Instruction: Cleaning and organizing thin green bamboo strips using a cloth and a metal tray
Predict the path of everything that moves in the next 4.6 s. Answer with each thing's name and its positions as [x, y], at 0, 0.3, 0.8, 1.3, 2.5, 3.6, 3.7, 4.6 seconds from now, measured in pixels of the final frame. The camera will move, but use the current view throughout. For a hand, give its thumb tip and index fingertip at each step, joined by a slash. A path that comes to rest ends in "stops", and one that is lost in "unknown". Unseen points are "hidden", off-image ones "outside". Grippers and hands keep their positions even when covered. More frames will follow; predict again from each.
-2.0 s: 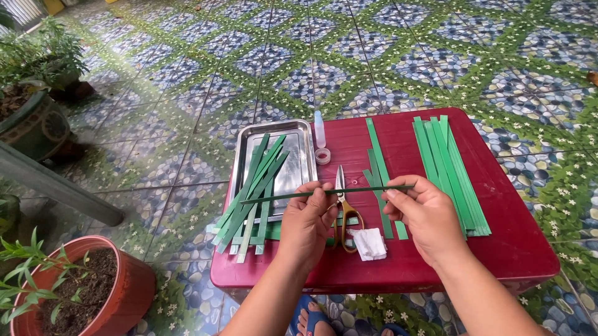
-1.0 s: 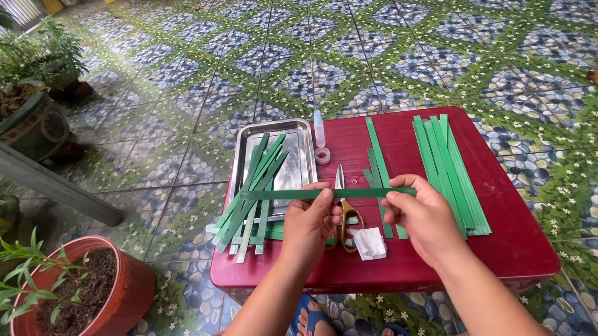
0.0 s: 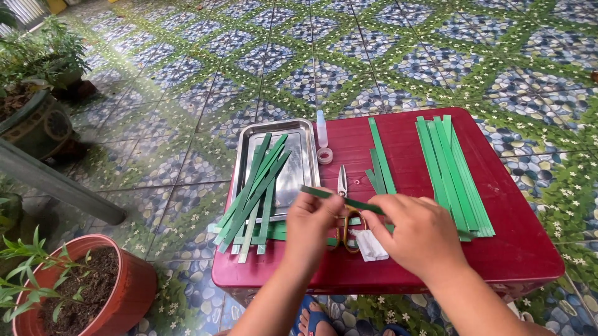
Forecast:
dark green bamboo strip: [378, 210] [394, 213] [434, 231] [393, 203] [400, 208] [339, 170] [341, 162] [347, 181]
left hand: [340, 199]/[334, 196] [337, 196]/[328, 197] [361, 213]/[355, 217] [321, 187]/[321, 194] [348, 200]/[341, 204] [280, 174]/[279, 177] [282, 176]/[283, 180] [285, 178]/[282, 174]
right hand: [367, 212]/[369, 205] [369, 214]/[373, 211] [373, 210]/[378, 217] [379, 202]/[385, 208] [369, 207]/[374, 208] [413, 186]/[413, 182] [409, 188]/[409, 187] [415, 188]/[411, 177]

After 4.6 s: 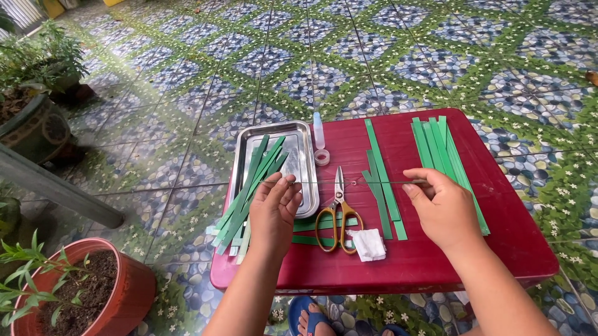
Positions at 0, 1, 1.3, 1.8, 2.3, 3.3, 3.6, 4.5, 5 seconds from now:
dark green bamboo strip: [344, 182] [343, 184] [343, 184] [344, 185] [345, 208] [462, 176] [470, 177] stops
dark green bamboo strip: [252, 203] [252, 203] [252, 203] [252, 203] [252, 203] [252, 203] [254, 200] [267, 201] [274, 194]
left hand: [282, 180]/[279, 176] [283, 182]/[281, 178] [283, 182]/[281, 178] [281, 182]/[279, 178] [286, 181]/[287, 172] [266, 208]/[261, 191] [259, 201]/[258, 191] [267, 204]/[263, 197] [268, 198]/[270, 188]
right hand: [411, 188]/[407, 178] [412, 189]/[407, 177] [412, 189]/[408, 177] [409, 196]/[403, 185] [393, 222]/[385, 241] [446, 192]/[467, 184] [446, 186]/[459, 183] [387, 214]/[387, 207] [366, 248]/[373, 240]

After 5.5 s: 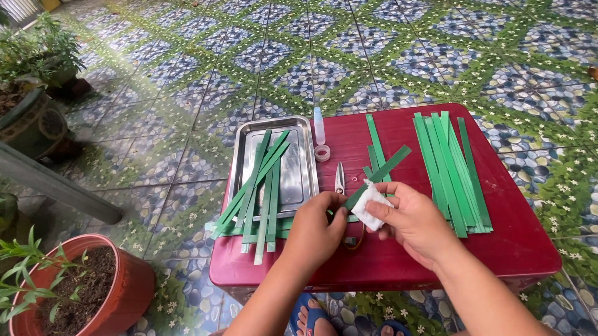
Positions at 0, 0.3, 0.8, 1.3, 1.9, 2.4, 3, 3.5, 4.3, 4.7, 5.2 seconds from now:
dark green bamboo strip: [363, 189] [375, 198] [384, 207] [379, 201] [403, 186] [396, 189] [402, 187] [397, 190] [363, 254] [337, 171] [404, 180]
small white cloth: [371, 207] [365, 214] [419, 176] [406, 181] [391, 190] [383, 192] [374, 199] [378, 198] [368, 250] [392, 190] [362, 216]
left hand: [342, 211]/[345, 201] [351, 221]/[359, 215] [353, 225]/[358, 231] [352, 220]/[354, 236] [344, 214]/[348, 225] [347, 217]/[351, 209] [352, 216]/[351, 216] [346, 214]/[349, 208] [347, 214]/[368, 210] [321, 189]/[330, 191] [348, 214]/[351, 218]
right hand: [365, 204]/[370, 196] [358, 207]/[363, 208] [418, 167]/[422, 184] [402, 182]/[399, 181] [384, 182]/[391, 199] [380, 185]/[386, 201] [369, 194]/[376, 205] [373, 190]/[381, 205] [358, 254]/[361, 262] [384, 189]/[383, 198] [345, 216]/[348, 211]

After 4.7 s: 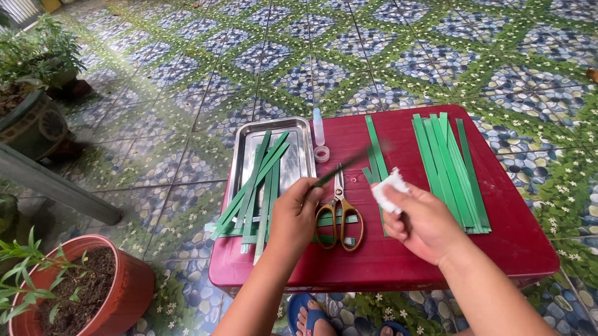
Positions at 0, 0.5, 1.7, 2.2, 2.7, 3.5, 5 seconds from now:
dark green bamboo strip: [335, 173] [401, 181] [384, 196] [406, 182] [410, 179] [397, 187] [383, 154]
small white cloth: [390, 191] [358, 217] [421, 173] [386, 192] [372, 201] [404, 183] [368, 252]
left hand: [319, 190]/[328, 192] [346, 215]/[349, 219] [347, 224]/[348, 238] [338, 209]/[345, 222] [345, 208]/[352, 200] [340, 210]/[349, 208] [335, 196]/[347, 222]
right hand: [382, 190]/[381, 199] [343, 217]/[346, 212] [415, 165]/[418, 180] [373, 185]/[380, 199] [363, 202]/[355, 197] [396, 177]/[393, 188] [367, 202]/[363, 196]

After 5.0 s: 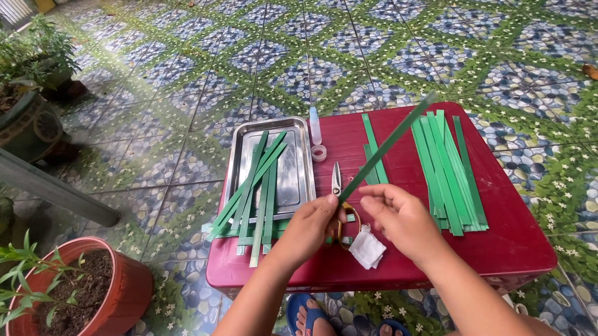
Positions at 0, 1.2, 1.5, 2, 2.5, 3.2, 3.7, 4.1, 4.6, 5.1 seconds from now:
dark green bamboo strip: [381, 152] [339, 207] [341, 208] [341, 204] [346, 211] stops
left hand: [334, 195]/[346, 221] [337, 198]/[346, 204] [339, 201]/[349, 200] [346, 209]/[344, 207] [353, 217]/[349, 208] [360, 218]/[355, 214] [356, 213]/[353, 209] [350, 213]/[347, 203] [352, 215]/[348, 207] [345, 214]/[347, 212]
right hand: [366, 201]/[362, 195] [339, 221]/[345, 241] [339, 226]/[343, 241] [349, 220]/[348, 234] [360, 210]/[357, 212] [364, 209]/[366, 218] [363, 205]/[365, 211] [366, 202]/[362, 204] [362, 207]/[358, 205] [360, 211]/[357, 211]

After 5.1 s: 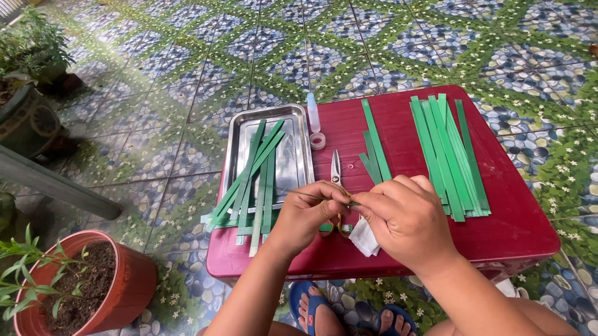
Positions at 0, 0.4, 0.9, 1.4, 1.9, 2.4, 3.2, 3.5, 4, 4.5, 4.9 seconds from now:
dark green bamboo strip: [348, 201] [350, 199] [354, 196] [353, 197] [370, 186] [389, 185] [422, 197] [425, 193] [429, 192] [436, 196] [430, 192]
left hand: [344, 204]/[346, 201] [351, 208]/[348, 194] [348, 200]/[344, 190] [353, 201]/[347, 192] [330, 193]/[324, 186] [325, 188]/[324, 177] [349, 199]/[352, 190] [347, 197]/[355, 187] [350, 199]/[357, 191] [341, 197]/[349, 191] [345, 196]/[353, 188]
right hand: [358, 200]/[356, 201] [361, 196]/[359, 197] [364, 195]/[362, 194] [357, 197]/[358, 197] [380, 184]/[377, 185] [378, 188]/[370, 176] [359, 195]/[362, 194] [362, 193]/[367, 193] [367, 190]/[369, 191] [362, 189]/[365, 190] [363, 191]/[364, 192]

